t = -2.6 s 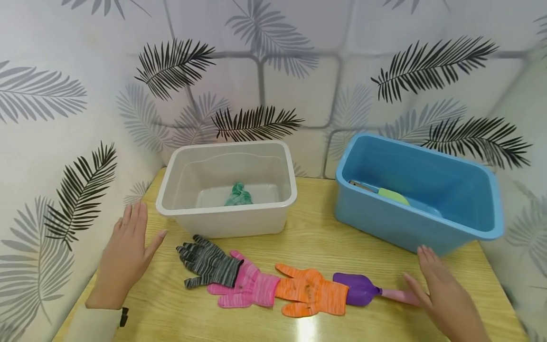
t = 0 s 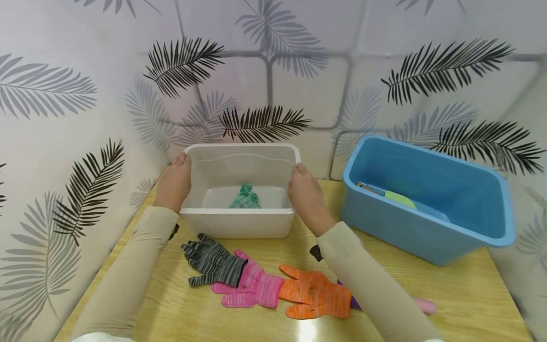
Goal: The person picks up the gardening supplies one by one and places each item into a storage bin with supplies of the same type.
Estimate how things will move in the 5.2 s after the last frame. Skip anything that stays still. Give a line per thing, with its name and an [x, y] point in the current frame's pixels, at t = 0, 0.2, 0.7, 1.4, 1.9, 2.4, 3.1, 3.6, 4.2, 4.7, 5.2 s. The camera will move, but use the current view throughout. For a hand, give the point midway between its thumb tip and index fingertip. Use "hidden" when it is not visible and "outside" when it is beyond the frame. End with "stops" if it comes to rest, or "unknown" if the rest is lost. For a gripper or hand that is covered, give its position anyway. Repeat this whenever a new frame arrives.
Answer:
left hand: [196, 163] [198, 163] [201, 166] [202, 170] [202, 171] [204, 166] [280, 162] [351, 177] [368, 170] [359, 167] [358, 165]
right hand: [294, 175] [295, 177] [298, 180] [299, 185] [300, 185] [307, 184] [442, 177] [481, 195] [480, 204] [482, 199] [482, 199]

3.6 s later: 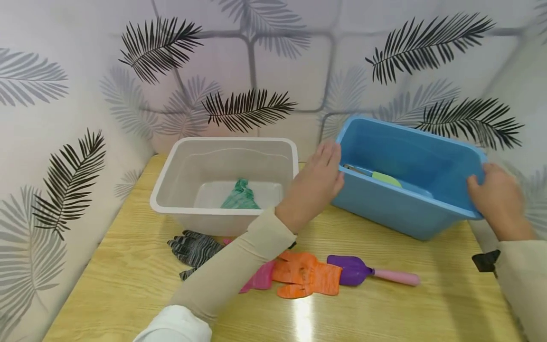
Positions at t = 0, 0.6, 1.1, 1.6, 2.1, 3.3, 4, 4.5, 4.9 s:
blue plastic bin: [409, 178] [409, 177] [407, 177] [407, 176] [403, 177] [396, 182] [391, 185] [384, 185] [380, 185]
left hand: [335, 161] [353, 153] [345, 151] [344, 149] [343, 155] [338, 169] [332, 173] [327, 176] unknown
right hand: [462, 174] [461, 182] [463, 178] [463, 178] [458, 173] [446, 166] [438, 165] [433, 163] [428, 163]

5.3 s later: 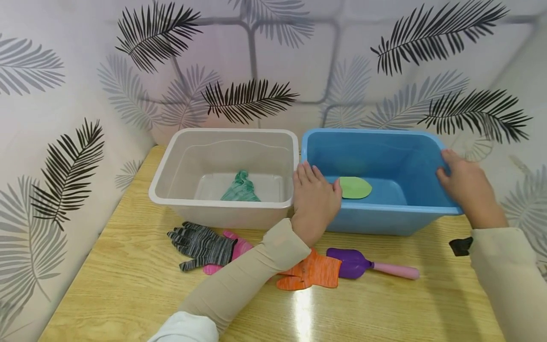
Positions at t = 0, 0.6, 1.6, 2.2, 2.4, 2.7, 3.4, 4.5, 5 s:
orange glove: [308, 270] [308, 270] [308, 270] [308, 270] [308, 270] [308, 270] [308, 270] [294, 262] [285, 263]
black and gray glove: [203, 246] [203, 246] [203, 246] [203, 246] [203, 246] [203, 246] [203, 246] [200, 240] [193, 239]
left hand: [323, 174] [320, 175] [315, 177] [288, 159] [257, 144] [193, 133] [182, 146] stops

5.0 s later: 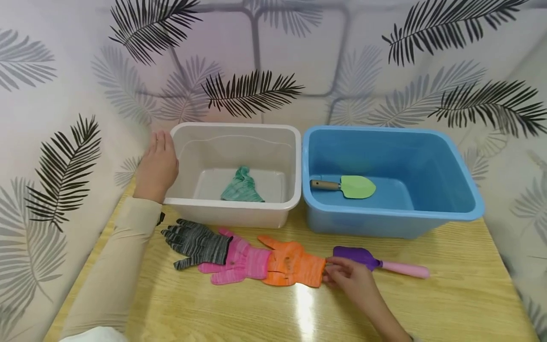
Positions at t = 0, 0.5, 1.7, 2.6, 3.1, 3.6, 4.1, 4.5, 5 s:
orange glove: [292, 264] [285, 264] [280, 261] [295, 258] [301, 254] [301, 235] [301, 184] [281, 150] [260, 145]
right hand: [323, 258] [315, 258] [307, 249] [316, 239] [314, 233] [320, 210] [319, 159] [298, 131] [272, 127]

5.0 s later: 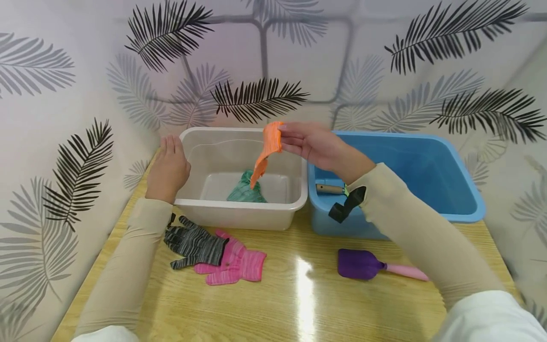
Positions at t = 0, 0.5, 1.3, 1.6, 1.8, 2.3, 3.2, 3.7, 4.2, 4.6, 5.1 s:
orange glove: [268, 148] [251, 151] [238, 158] [237, 161] [237, 161] [236, 164] [249, 187] stops
right hand: [280, 131] [259, 133] [242, 140] [242, 144] [240, 145] [238, 151] [239, 147] [239, 146] [237, 140] [229, 141] [247, 196]

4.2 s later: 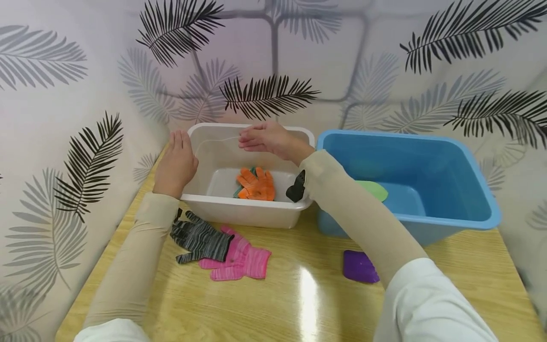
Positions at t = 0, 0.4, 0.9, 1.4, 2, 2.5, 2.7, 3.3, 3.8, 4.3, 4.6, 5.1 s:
right hand: [245, 138] [238, 139] [254, 195] [267, 233] [273, 249] [271, 243] [269, 245] [266, 247] [267, 248] [268, 236] stops

